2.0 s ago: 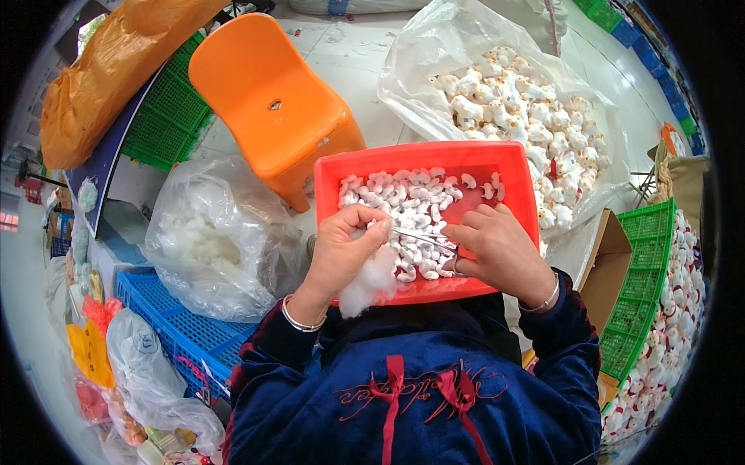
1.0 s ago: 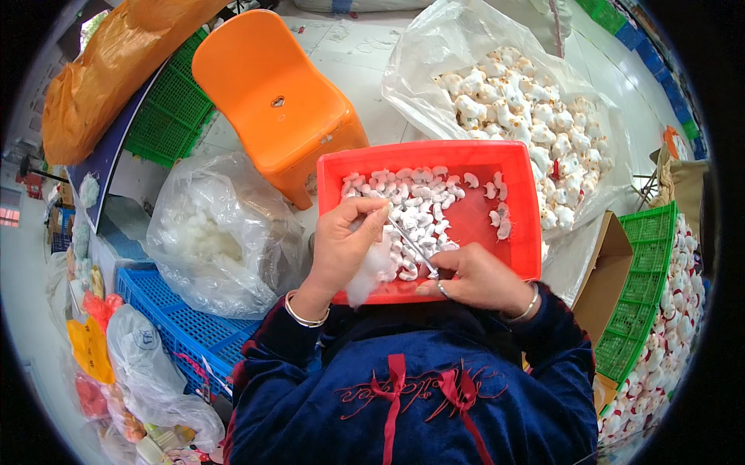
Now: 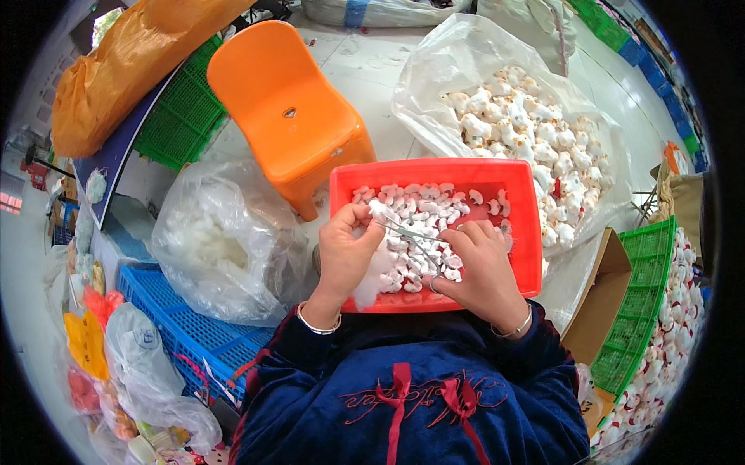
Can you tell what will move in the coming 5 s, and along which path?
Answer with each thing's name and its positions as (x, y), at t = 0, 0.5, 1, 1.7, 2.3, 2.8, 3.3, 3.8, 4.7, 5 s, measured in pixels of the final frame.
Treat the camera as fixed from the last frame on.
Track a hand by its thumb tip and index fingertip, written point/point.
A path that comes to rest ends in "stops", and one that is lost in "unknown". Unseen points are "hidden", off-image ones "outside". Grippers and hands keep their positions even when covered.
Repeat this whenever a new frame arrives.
metal forceps: (411, 237) (414, 241) (421, 237) (421, 234) (421, 231) (421, 229) (423, 230) (425, 231) (433, 240) (449, 224)
small white fabric piece: (377, 209) (381, 211) (391, 220) (385, 219) (384, 216) (387, 213) (385, 215) (388, 214) (394, 229) (396, 230)
left hand: (378, 222)/(375, 220) (384, 225)/(382, 220) (380, 219)/(388, 212) (378, 221)/(383, 210) (372, 218)/(382, 206) (373, 214)/(382, 206) (370, 214)/(381, 211) (377, 215)/(383, 210) (394, 235)/(403, 224) (385, 225)/(393, 221)
right hand: (435, 280)/(442, 239) (426, 283)/(431, 257) (447, 267)/(448, 239) (457, 271)/(456, 231) (449, 267)/(451, 225) (451, 261)/(452, 227) (451, 263)/(452, 217) (454, 265)/(455, 238) (466, 273)/(463, 244) (458, 260)/(458, 238)

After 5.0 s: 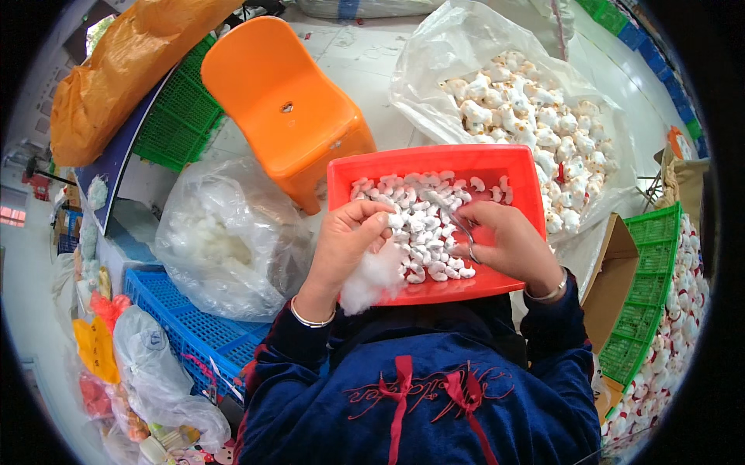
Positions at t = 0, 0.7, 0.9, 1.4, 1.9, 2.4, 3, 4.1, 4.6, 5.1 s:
metal forceps: (448, 213) (412, 191) (453, 167) (408, 207) (422, 188) (406, 210) (464, 173) (435, 229) (441, 238) (437, 239)
wad of white stuffing: (374, 277) (380, 291) (354, 280) (351, 274) (352, 275) (344, 267) (399, 291) (392, 276) stops
small white fabric piece: (395, 221) (408, 227) (390, 217) hidden hidden hidden hidden hidden hidden hidden
small white fabric piece: hidden hidden hidden hidden hidden hidden (428, 227) (403, 218) (399, 218) (405, 223)
left hand: (383, 216)/(391, 212) (409, 234)/(407, 221) (385, 222)/(382, 213) (369, 213)/(370, 203) (371, 214)/(376, 209) (341, 202)/(348, 199) (426, 234)/(427, 230) (396, 213)/(403, 217) (389, 210)/(393, 217) (399, 215)/(405, 220)
right hand: (459, 250)/(459, 227) (415, 231)/(418, 219) (440, 212)/(441, 201) (424, 227)/(428, 217) (438, 217)/(438, 210) (423, 222)/(427, 215) (433, 216)/(435, 217) (467, 265)/(470, 233) (473, 273)/(473, 250) (458, 279)/(463, 251)

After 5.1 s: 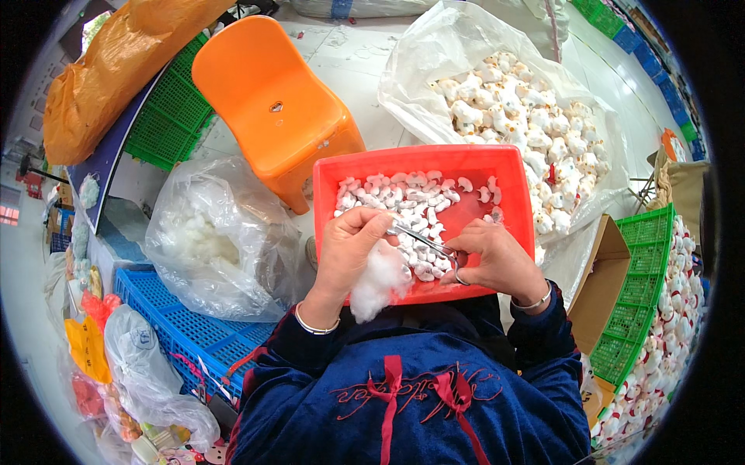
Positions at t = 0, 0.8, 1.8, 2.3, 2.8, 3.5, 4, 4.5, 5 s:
metal forceps: (424, 239) (424, 245) (430, 258) (437, 253) (444, 250) (447, 241) (441, 254) (421, 243) (420, 243)
wad of white stuffing: (378, 280) (369, 282) (363, 297) (354, 291) (342, 281) (357, 289) (365, 279) (370, 277) (374, 275)
small white fabric piece: (391, 223) (385, 228) (390, 242) (391, 240) (384, 231) (400, 232) (384, 217) stops
left hand: (385, 215)/(391, 221) (374, 219)/(379, 223) (402, 247)/(409, 242) (399, 247)/(401, 241) (377, 223)/(373, 236) (391, 224)/(392, 236) (378, 220)/(387, 211) (379, 212)/(390, 212) (380, 213)/(390, 212)
right hand: (444, 280)/(450, 252) (444, 287)/(445, 256) (447, 299)/(444, 265) (463, 293)/(466, 264) (481, 283)/(484, 260) (484, 261)/(485, 244) (474, 287)/(473, 260) (448, 286)/(453, 262) (446, 288)/(456, 271)

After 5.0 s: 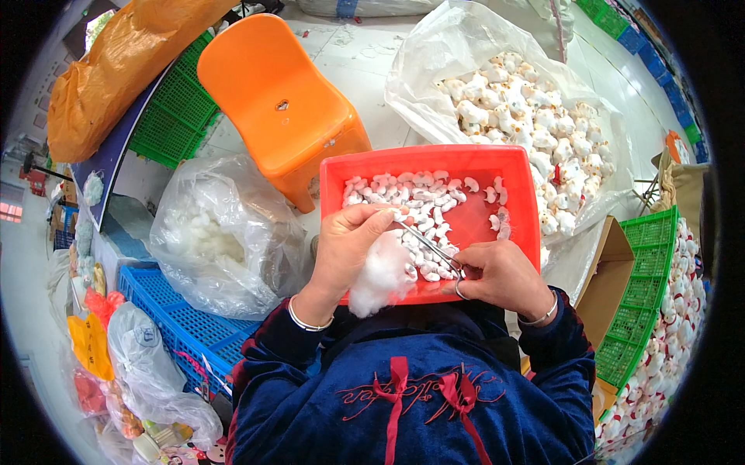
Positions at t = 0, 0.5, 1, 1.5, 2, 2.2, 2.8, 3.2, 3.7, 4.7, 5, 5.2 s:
metal forceps: (427, 243) (429, 243) (425, 240) (431, 243) (433, 245) (435, 248) (437, 248) (439, 250) (448, 256) (443, 265) (456, 257) (455, 259)
wad of white stuffing: (381, 274) (382, 275) (386, 273) (384, 274) (384, 276) (384, 278) (383, 278) (376, 285) (368, 297) (363, 294) (358, 292) (378, 292)
small white fabric piece: (396, 216) (394, 213) (392, 211) (394, 213) (397, 217) (400, 221) (403, 222) (402, 232) (410, 245) (403, 253) (411, 242) (417, 250)
left hand: (387, 212)/(398, 211) (384, 210)/(396, 208) (382, 206)/(391, 210) (384, 208)/(392, 210) (388, 213)/(397, 214) (393, 215)/(399, 217) (394, 220)/(400, 221) (393, 226)/(399, 227) (397, 243)/(404, 242) (403, 256)/(401, 253) (406, 253)/(416, 225) (417, 254)/(424, 246)
right hand: (453, 288)/(462, 272) (448, 287)/(462, 272) (443, 289)/(455, 274) (445, 288)/(458, 273) (454, 290)/(465, 279) (463, 289)/(471, 278) (446, 293)/(455, 273) (455, 296)/(458, 266) (468, 308)/(456, 258) (470, 301)/(472, 274) (484, 290)/(485, 268) (484, 290)/(484, 268)

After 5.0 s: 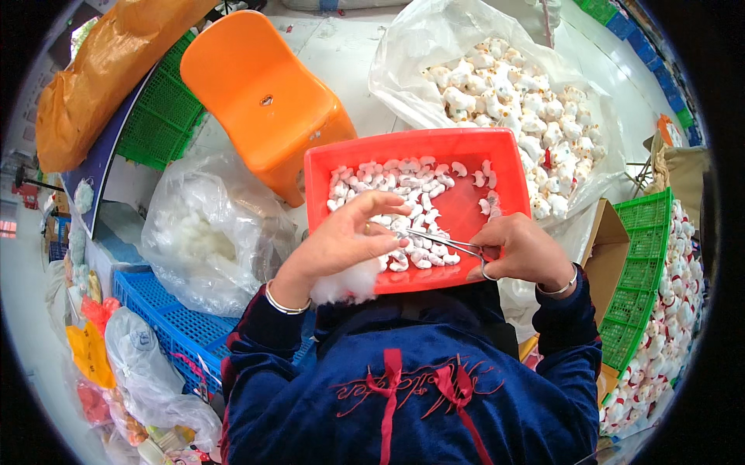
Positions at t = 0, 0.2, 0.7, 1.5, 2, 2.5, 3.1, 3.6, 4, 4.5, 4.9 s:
metal forceps: (446, 242) (445, 244) (453, 232) (434, 230) (438, 227) (435, 227) (424, 228) (421, 222) (421, 222) (441, 257) (433, 237)
wad of white stuffing: (347, 281) (367, 281) (360, 269) (376, 262) (378, 266) (380, 266) (380, 262) (383, 256) (381, 259) (379, 294) (377, 268)
small white fabric piece: (399, 228) (405, 236) (389, 214) (392, 208) (399, 206) (398, 206) (388, 201) (385, 195) (386, 200) (402, 248) (396, 207)
left hand: (393, 239)/(403, 211) (405, 240)/(412, 232) (379, 207)/(391, 202) (387, 213)/(393, 195) (390, 214)/(394, 197) (390, 214)/(395, 203) (380, 204)/(386, 192) (380, 206)/(379, 195) (381, 209)/(380, 200) (404, 244)/(417, 243) (401, 221)/(409, 203)
right hand: (476, 274)/(476, 252) (476, 275)/(475, 251) (477, 272)/(479, 246) (458, 277)/(462, 248) (454, 273)/(463, 251) (448, 275)/(458, 254) (436, 271)/(444, 246) (432, 261)/(445, 239) (436, 260)/(446, 240) (472, 290)/(463, 267) (445, 280)/(444, 259)

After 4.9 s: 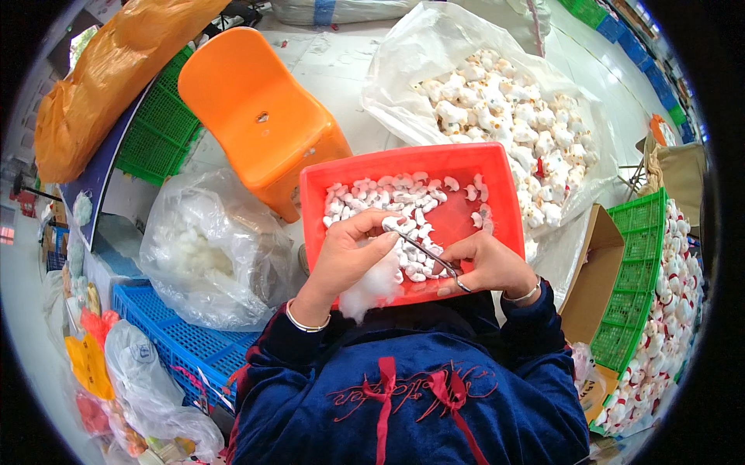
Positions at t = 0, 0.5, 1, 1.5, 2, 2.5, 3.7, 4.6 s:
metal forceps: (427, 252) (415, 255) (415, 251) (412, 245) (412, 244) (416, 240) (410, 245) (436, 239)
wad of white stuffing: (372, 284) (372, 279) (370, 287) (371, 276) (363, 272) (355, 266) (381, 270) (381, 263)
small white fabric piece: (390, 224) (379, 215) (388, 220) (382, 216) (380, 219) (359, 203) (378, 206) (389, 223)
left hand: (396, 238)/(403, 220) (381, 226)/(386, 212) (392, 235)/(397, 228) (383, 226)/(386, 220) (380, 220)/(381, 217) (350, 200)/(354, 205) (369, 206)/(384, 204) (388, 230)/(391, 224)
right hand: (440, 293)/(438, 273) (429, 303)/(428, 273) (413, 292)/(417, 271) (409, 289)/(414, 270) (416, 286)/(422, 264) (430, 289)/(433, 251) (437, 277)/(422, 229) (454, 270)/(454, 245)

